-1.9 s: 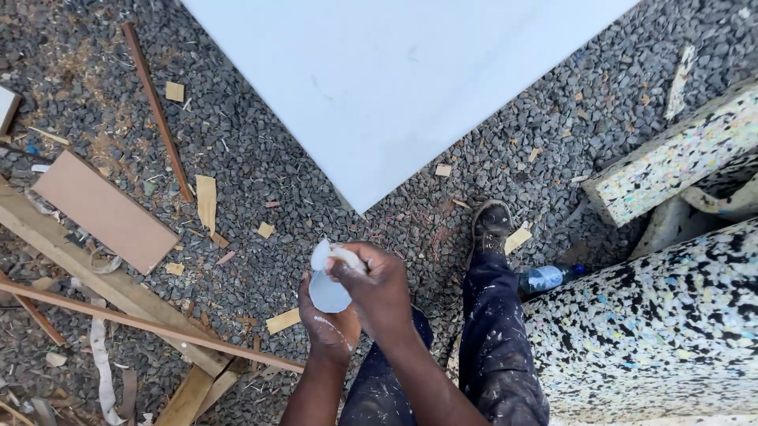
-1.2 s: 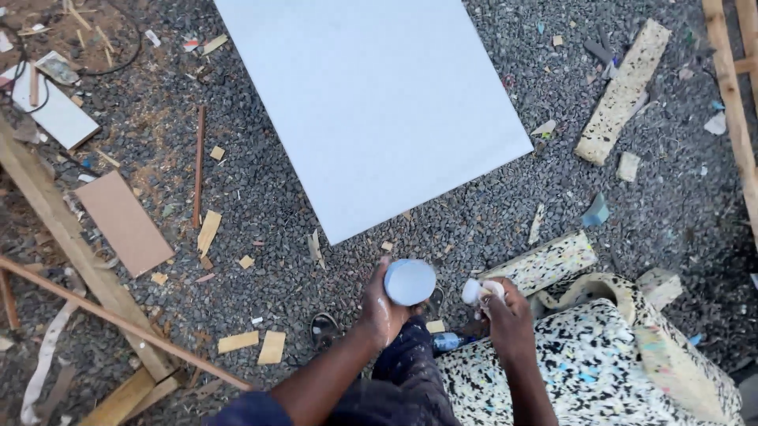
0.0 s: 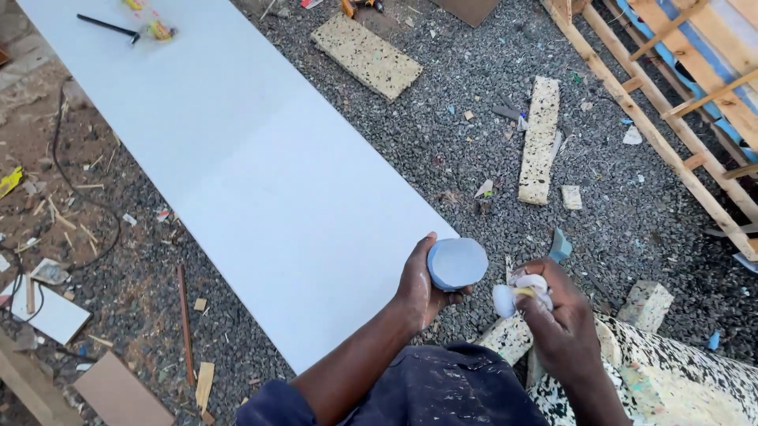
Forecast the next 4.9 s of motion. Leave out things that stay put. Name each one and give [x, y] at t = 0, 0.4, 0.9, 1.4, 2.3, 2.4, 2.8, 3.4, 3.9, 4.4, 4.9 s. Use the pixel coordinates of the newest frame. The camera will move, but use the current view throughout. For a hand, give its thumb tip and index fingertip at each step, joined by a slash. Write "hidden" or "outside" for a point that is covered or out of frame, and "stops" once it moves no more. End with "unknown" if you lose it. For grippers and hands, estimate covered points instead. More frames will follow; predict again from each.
cut blue plastic paint cup: [456, 264] [466, 228] [546, 162] [550, 120] [527, 107] [532, 107] [548, 115] [563, 121] [562, 152] [557, 139] [576, 114]
paint-soaked white sponge wad: [518, 295] [530, 240] [640, 134] [662, 100] [626, 72] [633, 67] [631, 44] [620, 47] [625, 60] [655, 63] [614, 72]
left hand: [431, 236]/[459, 251] [444, 204]/[470, 216] [524, 146]/[537, 154] [529, 106]/[544, 110] [506, 93]/[517, 99] [511, 97]/[521, 101] [535, 108]/[529, 114] [551, 120]/[535, 125] [548, 153]/[540, 148] [542, 142]/[534, 133] [549, 120]/[553, 107]
right hand: [516, 298]/[513, 289] [529, 238]/[519, 235] [649, 119]/[622, 140] [671, 107]/[650, 98] [634, 76]/[607, 75] [643, 73]/[619, 71] [645, 53]/[623, 33] [629, 54]/[621, 34] [649, 35]/[615, 70] [671, 64]/[643, 64] [630, 70]/[606, 83]

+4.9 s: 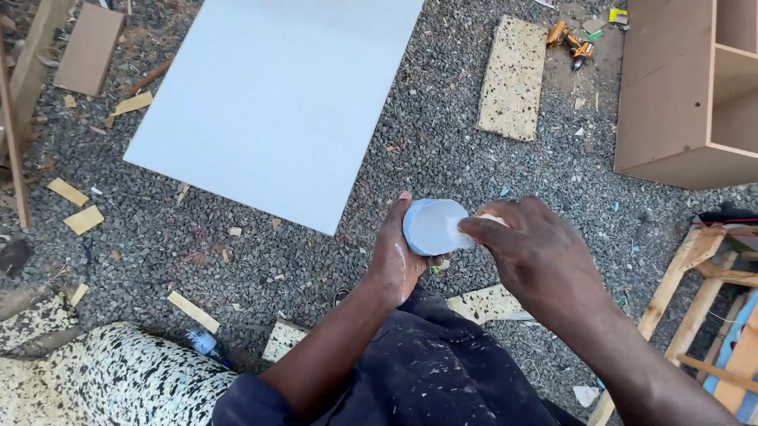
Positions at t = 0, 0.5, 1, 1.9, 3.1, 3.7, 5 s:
cut blue plastic paint cup: [434, 226] [442, 236] [445, 242] [446, 245] [431, 252] [422, 243] [429, 239]
paint-soaked white sponge wad: [480, 226] [459, 231] [479, 239] [459, 275] [436, 265] [432, 259] [441, 245]
left hand: [403, 194]/[435, 202] [421, 209]/[438, 215] [411, 214]/[437, 224] [413, 223]/[432, 229] [399, 227]/[425, 231] [382, 224]/[410, 230] [395, 221]/[415, 227]
right hand: [491, 242]/[464, 225] [475, 245]/[447, 245] [484, 256]/[475, 243] [465, 278]/[445, 267] [452, 261]/[432, 257] [432, 263]/[431, 243] [454, 250]/[433, 251]

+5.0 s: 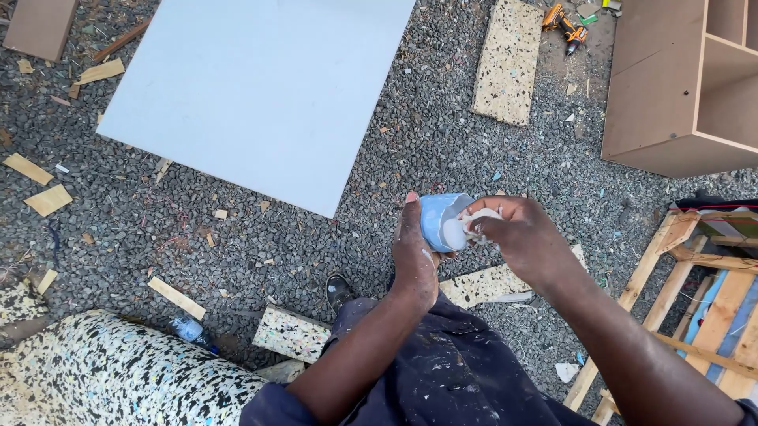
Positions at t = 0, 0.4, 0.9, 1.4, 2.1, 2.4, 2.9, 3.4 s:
cut blue plastic paint cup: [445, 221] [425, 216] [317, 205] [298, 186] [296, 172] [293, 171] [305, 166] [317, 141]
paint-soaked white sponge wad: [468, 227] [463, 238] [392, 179] [358, 183] [355, 180] [331, 250] [354, 183] [378, 114]
left hand: [411, 202]/[429, 209] [389, 197]/[402, 200] [294, 192]/[317, 189] [281, 177]/[305, 172] [289, 168]/[301, 160] [288, 167]/[300, 160] [293, 159]/[312, 156] [305, 131]/[323, 132]
right hand: [482, 233]/[458, 234] [471, 227]/[445, 233] [392, 180]/[393, 175] [355, 185]/[358, 180] [351, 182]/[354, 177] [331, 247]/[328, 249] [354, 177]/[354, 182] [376, 112]/[376, 110]

